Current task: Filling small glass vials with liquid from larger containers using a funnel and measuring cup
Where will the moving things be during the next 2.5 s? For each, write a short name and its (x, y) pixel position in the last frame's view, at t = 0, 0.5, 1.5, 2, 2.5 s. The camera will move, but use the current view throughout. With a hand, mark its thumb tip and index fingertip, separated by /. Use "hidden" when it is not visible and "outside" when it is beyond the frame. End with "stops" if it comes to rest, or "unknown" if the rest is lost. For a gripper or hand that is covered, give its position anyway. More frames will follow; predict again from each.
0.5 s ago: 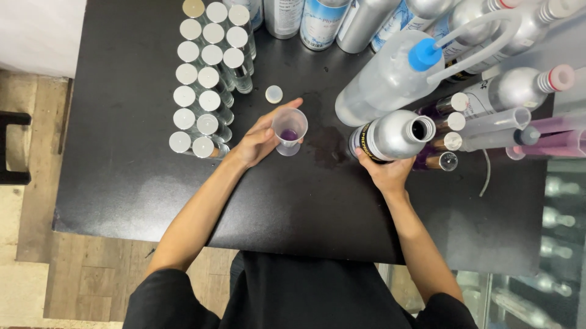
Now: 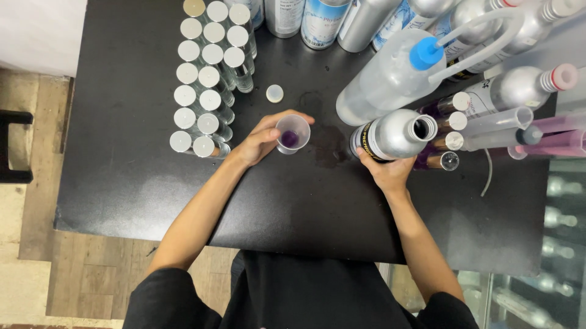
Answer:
small clear plastic measuring cup: (291, 134) (293, 133) (280, 133) (279, 134) (307, 140)
open aluminium bottle with black and yellow label: (392, 137) (392, 135) (323, 114) (309, 89) (309, 88)
left hand: (276, 133)/(308, 119) (279, 129)/(303, 125) (264, 120)/(293, 137) (263, 119)/(287, 143) (285, 126)/(313, 151)
right hand: (360, 150)/(399, 125) (357, 150)/(397, 129) (305, 142)/(335, 116) (295, 123)/(324, 93) (398, 126)/(391, 114)

